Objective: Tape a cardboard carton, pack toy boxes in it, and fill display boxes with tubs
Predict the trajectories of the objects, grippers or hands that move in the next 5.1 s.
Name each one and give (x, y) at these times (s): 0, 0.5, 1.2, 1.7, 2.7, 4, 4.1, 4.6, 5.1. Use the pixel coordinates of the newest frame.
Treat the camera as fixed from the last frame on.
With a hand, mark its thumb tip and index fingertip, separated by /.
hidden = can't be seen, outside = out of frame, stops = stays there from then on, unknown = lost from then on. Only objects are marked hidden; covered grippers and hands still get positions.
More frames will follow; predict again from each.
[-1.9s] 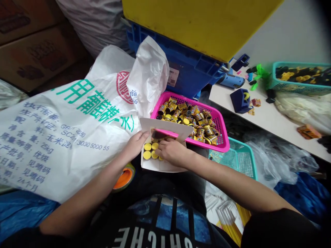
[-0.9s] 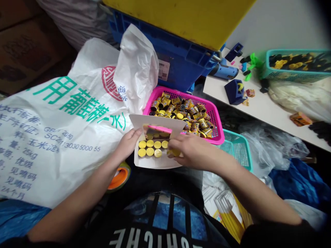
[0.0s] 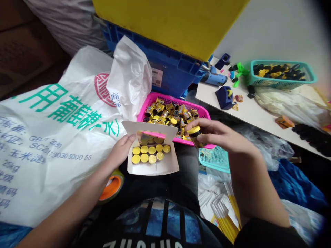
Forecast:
small yellow-lidded tub: (197, 136) (233, 173) (238, 176) (208, 165) hidden hidden hidden hidden (168, 158)
left hand: (136, 135)/(138, 137) (138, 136)/(136, 139) (144, 135)/(139, 142) unknown
right hand: (193, 138)/(183, 131) (250, 170)/(243, 159) (236, 173)/(236, 166) (218, 172)/(210, 155) (147, 157)/(145, 157) (142, 174)/(135, 173) (143, 173)/(136, 173) (136, 167)/(134, 167) (177, 129)/(176, 128)

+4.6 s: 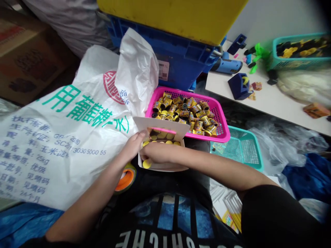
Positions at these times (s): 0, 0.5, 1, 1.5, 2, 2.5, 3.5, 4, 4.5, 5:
small yellow-lidded tub: hidden hidden (172, 155) (154, 160) stops
right hand: (146, 161)/(144, 162) (186, 123)/(184, 122) (182, 158)/(170, 152) unknown

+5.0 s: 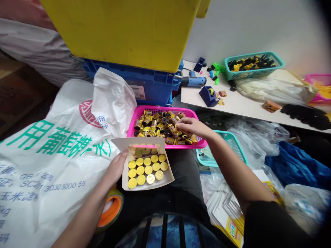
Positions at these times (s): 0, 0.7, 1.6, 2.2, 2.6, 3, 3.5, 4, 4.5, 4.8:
small yellow-lidded tub: (178, 125) hidden hidden (165, 169) stops
small yellow-lidded tub: hidden hidden hidden (158, 115) (173, 155) (127, 162) stops
small yellow-lidded tub: hidden hidden hidden hidden hidden hidden hidden (168, 146) (145, 169) (134, 161)
left hand: (130, 148)/(134, 153) (128, 148)/(134, 152) (130, 149)/(134, 153) (124, 148)/(126, 156) (126, 151)/(130, 156) (125, 157)/(131, 156) (127, 156)/(131, 159) (126, 158)/(131, 159) (129, 158)/(133, 157) (129, 157)/(133, 156)
right hand: (177, 126)/(177, 128) (164, 175)/(162, 171) (163, 171)/(163, 174) (162, 121)/(160, 116) (171, 158)/(165, 148) (129, 169)/(127, 155) (163, 126)/(157, 124) (170, 152)/(164, 140) (150, 172)/(141, 170) (137, 163)/(130, 159)

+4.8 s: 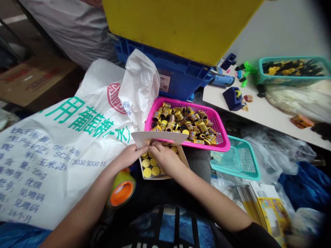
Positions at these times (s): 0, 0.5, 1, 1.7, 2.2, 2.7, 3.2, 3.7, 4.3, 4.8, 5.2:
small yellow-lidded tub: hidden hidden (173, 111) (169, 153) (160, 151) stops
small yellow-lidded tub: hidden hidden hidden hidden hidden hidden (215, 138) (170, 153) (167, 148) stops
small yellow-lidded tub: hidden hidden hidden hidden hidden hidden hidden hidden hidden (191, 115) (213, 146)
left hand: (150, 148)/(150, 147) (154, 149)/(150, 148) stops
right hand: (155, 155)/(148, 150) (179, 119)/(178, 119) (173, 113)/(173, 110) (167, 159)/(166, 148) (177, 148)/(177, 149) (180, 119)/(175, 113) (226, 144)/(210, 129) (169, 155)/(172, 150) (169, 154)/(169, 150) (188, 124)/(191, 118) (219, 142)/(209, 137)

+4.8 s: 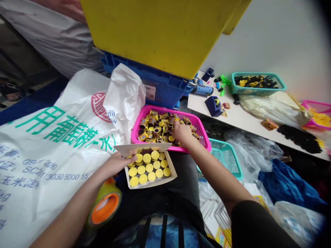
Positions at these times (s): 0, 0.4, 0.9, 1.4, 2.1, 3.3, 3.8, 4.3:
small yellow-lidded tub: (176, 121) (193, 150) (171, 161) (163, 154) stops
small yellow-lidded tub: hidden hidden hidden hidden (187, 152) (166, 167) (190, 145) (187, 142)
left hand: (141, 158)/(137, 152) (140, 157)/(138, 150) (136, 164)/(129, 156) (137, 164)/(133, 158) (133, 153)/(135, 156) (135, 168)/(128, 156) (137, 159)/(130, 156) (137, 158)/(131, 153)
right hand: (174, 130)/(177, 124) (197, 145)/(189, 142) (171, 167)/(169, 160) (164, 160)/(162, 152) (182, 155)/(179, 145) (168, 170)/(165, 164) (177, 146)/(178, 149) (185, 147)/(181, 141)

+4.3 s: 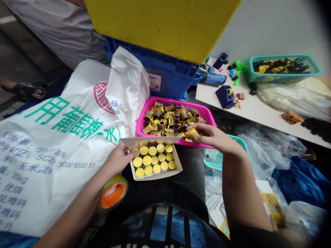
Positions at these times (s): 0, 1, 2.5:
left hand: (141, 151)/(135, 146) (157, 167)/(161, 161) (162, 169)/(168, 160)
right hand: (190, 141)/(186, 134) (183, 127)/(185, 123) (193, 133)/(188, 127)

